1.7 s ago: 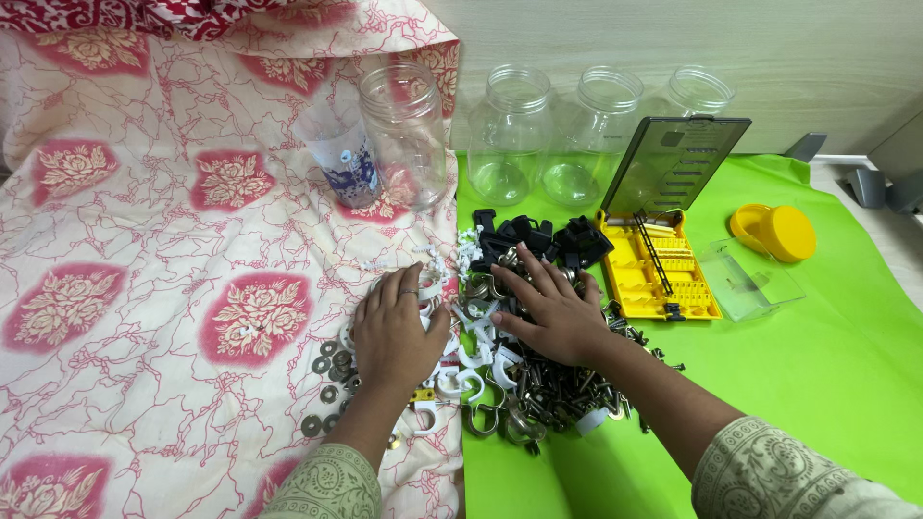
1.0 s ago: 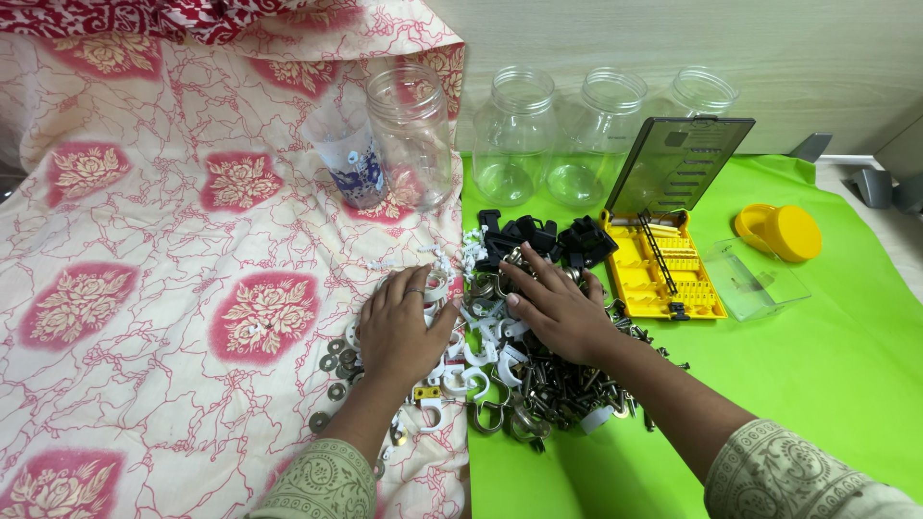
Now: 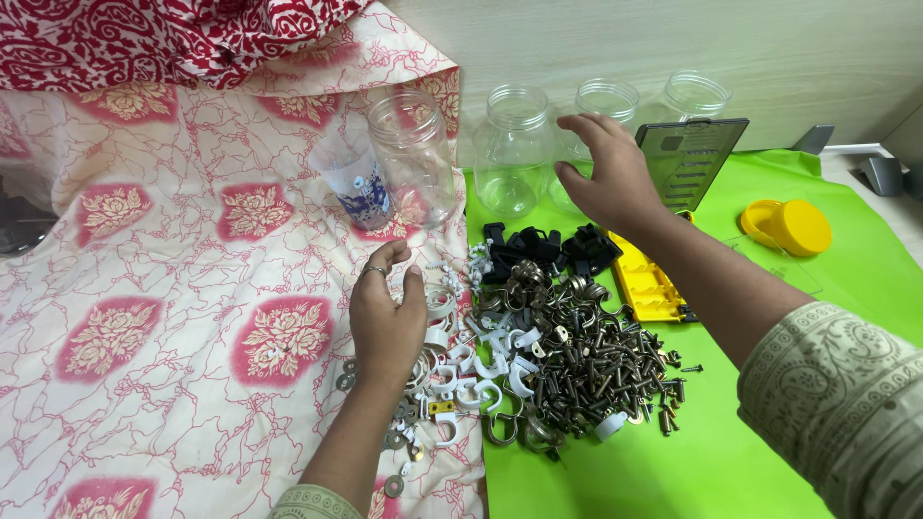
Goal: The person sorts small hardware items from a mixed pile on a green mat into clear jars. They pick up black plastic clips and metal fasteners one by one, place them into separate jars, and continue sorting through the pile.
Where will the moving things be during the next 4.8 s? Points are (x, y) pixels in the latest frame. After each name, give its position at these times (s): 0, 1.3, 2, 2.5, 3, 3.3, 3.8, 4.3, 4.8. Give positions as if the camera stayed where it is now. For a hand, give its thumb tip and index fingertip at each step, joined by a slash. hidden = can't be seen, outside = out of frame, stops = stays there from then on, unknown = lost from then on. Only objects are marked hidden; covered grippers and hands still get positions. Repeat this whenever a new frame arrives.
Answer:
clear plastic jar: (512, 153) (524, 172) (445, 267) (296, 269) (366, 278) (381, 283) (402, 287) stops
left hand: (413, 269)/(400, 245) (366, 294)/(355, 264) (483, 327)/(378, 207) (360, 295)/(233, 265) (416, 312)/(311, 269) (433, 325)/(307, 269) (439, 313)/(431, 276) (474, 342)/(477, 307) (479, 347)/(477, 313)
right hand: (561, 169)/(563, 122) (537, 197)/(546, 182) (486, 304)/(494, 265) (518, 318)/(503, 278) (517, 331)/(502, 306) (534, 318)/(528, 294) (588, 275)/(592, 228) (580, 290)/(589, 232) (591, 283)/(590, 240)

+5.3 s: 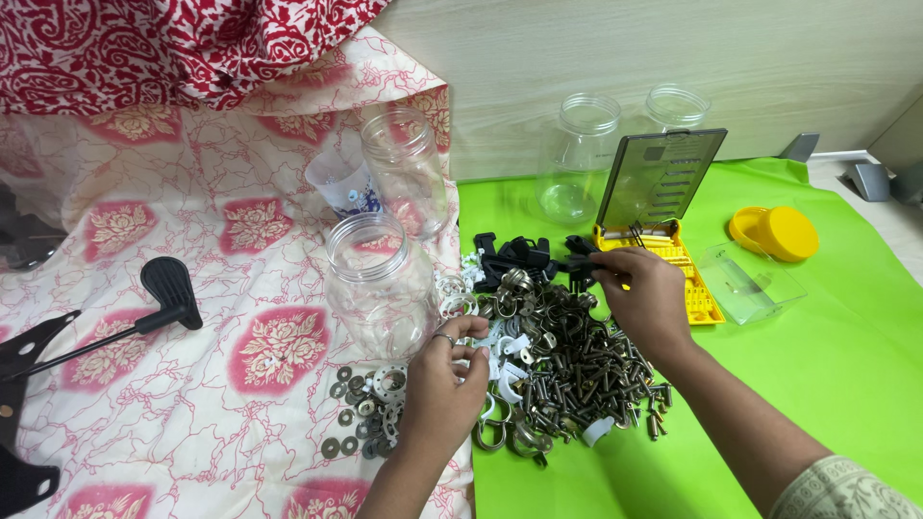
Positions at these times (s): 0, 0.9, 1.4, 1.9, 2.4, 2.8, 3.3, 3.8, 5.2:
black plastic corner clip: (583, 267) (518, 300) (408, 234) (373, 247) (386, 244) (382, 277) (377, 319) stops
black plastic clip with roller: (580, 247) (580, 247) (580, 247) (580, 247) (580, 247) (580, 247) (580, 247) (580, 247) (503, 311)
left hand: (486, 350)/(484, 325) (534, 348)/(498, 266) (438, 280)/(374, 198) (396, 259)/(351, 218) (382, 260)/(365, 228) (379, 266)/(384, 235) (453, 314)/(462, 280) (465, 340)/(467, 305) (520, 335)/(495, 289)
right hand: (598, 275)/(597, 255) (549, 279)/(533, 271) (541, 291)/(522, 289) (539, 306)/(522, 303) (555, 296)/(539, 293) (549, 301)/(532, 297) (582, 290)/(580, 277) (585, 292)/(590, 242) (530, 361)/(518, 315)

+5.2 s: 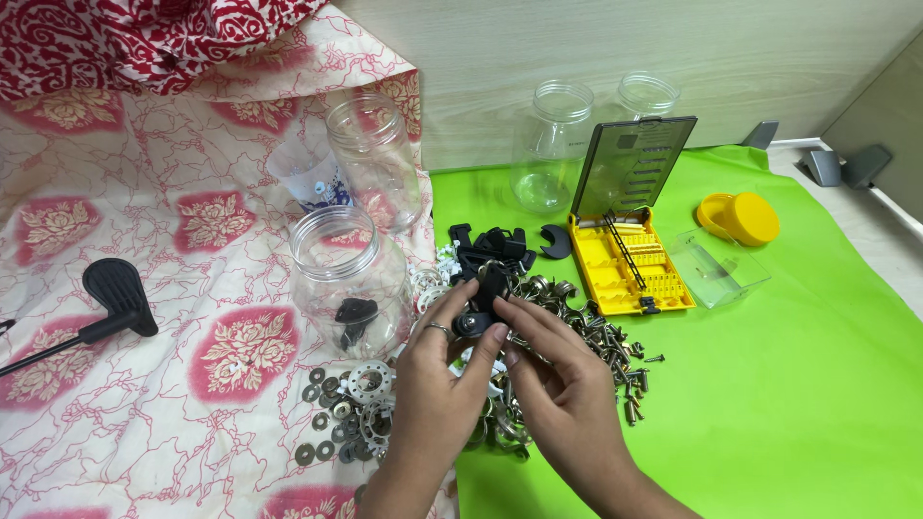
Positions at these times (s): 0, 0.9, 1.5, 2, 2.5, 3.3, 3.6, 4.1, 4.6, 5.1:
black plastic clip with roller: (482, 303) (360, 239) (350, 231) (351, 229) (343, 228) (381, 292) stops
black plastic angled clip: (506, 244) (506, 244) (506, 244) (506, 244) (506, 244) (506, 244) (506, 244) (506, 244) (507, 248) (531, 243)
left hand: (500, 326)/(473, 280) (374, 260)/(336, 235) (357, 241)/(315, 222) (351, 245)/(324, 223) (356, 258)/(306, 212) (415, 319)/(403, 276) (451, 353)/(448, 315) (467, 367)/(463, 332) (469, 370)/(472, 340) (463, 353)/(457, 314)
right hand: (510, 352)/(497, 306) (498, 369)/(474, 348) (502, 383)/(470, 373) (501, 385)/(471, 379) (504, 393)/(471, 384) (517, 308)/(507, 286) (512, 274)/(508, 236) (505, 275)/(493, 226) (516, 265)/(511, 241) (548, 225)/(546, 217)

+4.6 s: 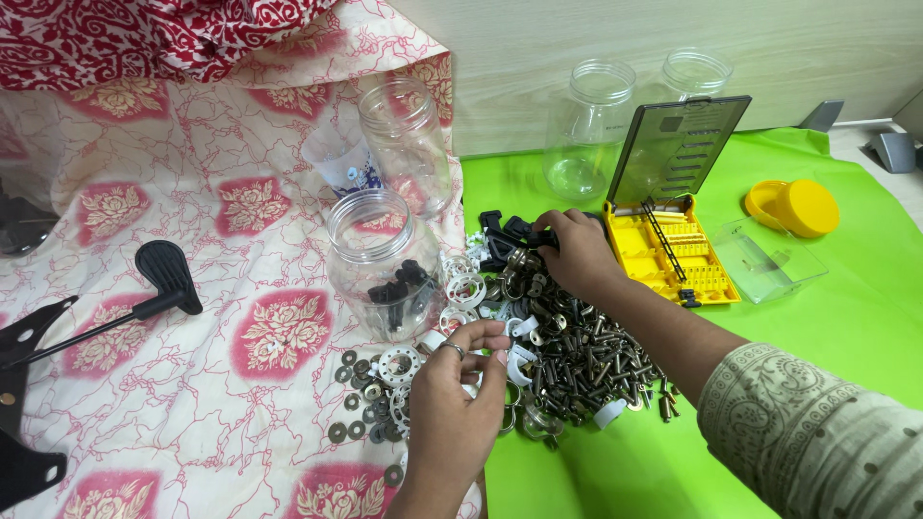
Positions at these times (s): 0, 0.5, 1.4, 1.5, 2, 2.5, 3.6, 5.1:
black plastic angled clip: (539, 236) (568, 231) (520, 305) (516, 304) (445, 271) (349, 229) (379, 236) (402, 289)
left hand: (499, 360)/(502, 330) (493, 342)/(488, 303) (522, 348)/(511, 306) (516, 346)/(504, 303) (454, 291)/(446, 267) (364, 232)/(341, 218) (391, 245)/(360, 201) (479, 375)/(485, 348)
right hand: (547, 254)/(542, 229) (583, 213)/(581, 204) (538, 274)/(513, 268) (534, 271)/(515, 259) (513, 312)/(499, 301) (514, 328)/(501, 323) (520, 328)/(504, 324) (509, 256)/(507, 223)

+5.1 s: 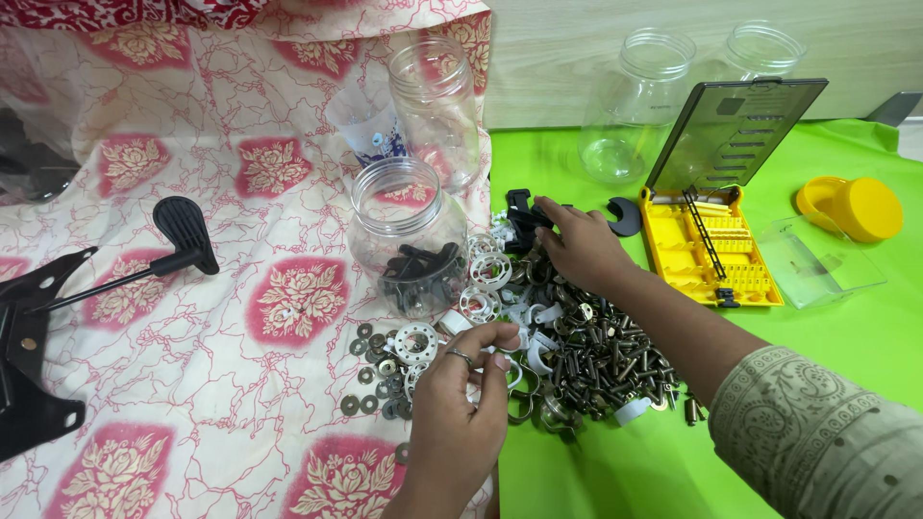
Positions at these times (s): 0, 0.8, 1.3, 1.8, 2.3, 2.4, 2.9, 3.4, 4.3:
metal screw: hidden (565, 235) (571, 233) (610, 274) hidden hidden hidden hidden hidden
left hand: (501, 357)/(509, 330) (495, 354)/(506, 330) (496, 344)/(499, 303) (495, 349)/(492, 306) (498, 349)/(500, 314) (498, 349)/(502, 313) (484, 337)/(486, 306) (471, 344)/(475, 317) (473, 342)/(486, 324)
right hand: (538, 235)/(538, 199) (555, 241)/(551, 231) (573, 244)/(584, 226) (615, 288)/(616, 261) (541, 241)/(542, 222) (535, 242)/(535, 217) (534, 238)/(530, 215) (525, 233)/(517, 214) (514, 232)/(514, 210)

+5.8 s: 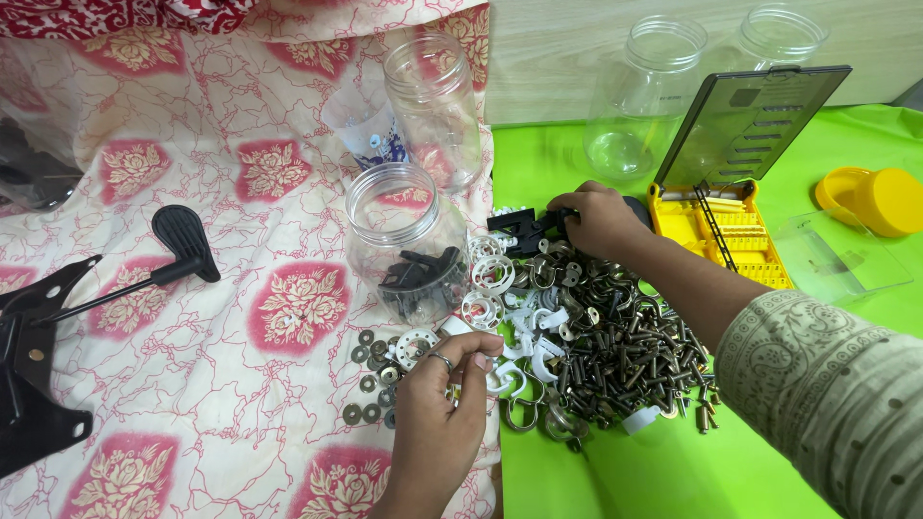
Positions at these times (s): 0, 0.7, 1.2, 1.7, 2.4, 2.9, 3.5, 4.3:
black plastic bracket clip: (557, 219) (574, 188) (550, 234) (512, 282) (381, 174) (375, 190) (413, 259) (413, 259)
left hand: (480, 356)/(496, 342) (483, 353)/(490, 323) (489, 322)/(482, 280) (515, 305)/(486, 262) (393, 188)/(352, 180) (393, 212)/(356, 190) (492, 268)/(494, 233) (525, 299)/(524, 267)
right hand: (570, 222)/(551, 207) (574, 187)/(581, 165) (560, 217)/(554, 186) (526, 267)/(514, 237) (613, 237)/(591, 231) (622, 234)/(605, 229) (591, 222)/(584, 204) (548, 221)/(533, 181)

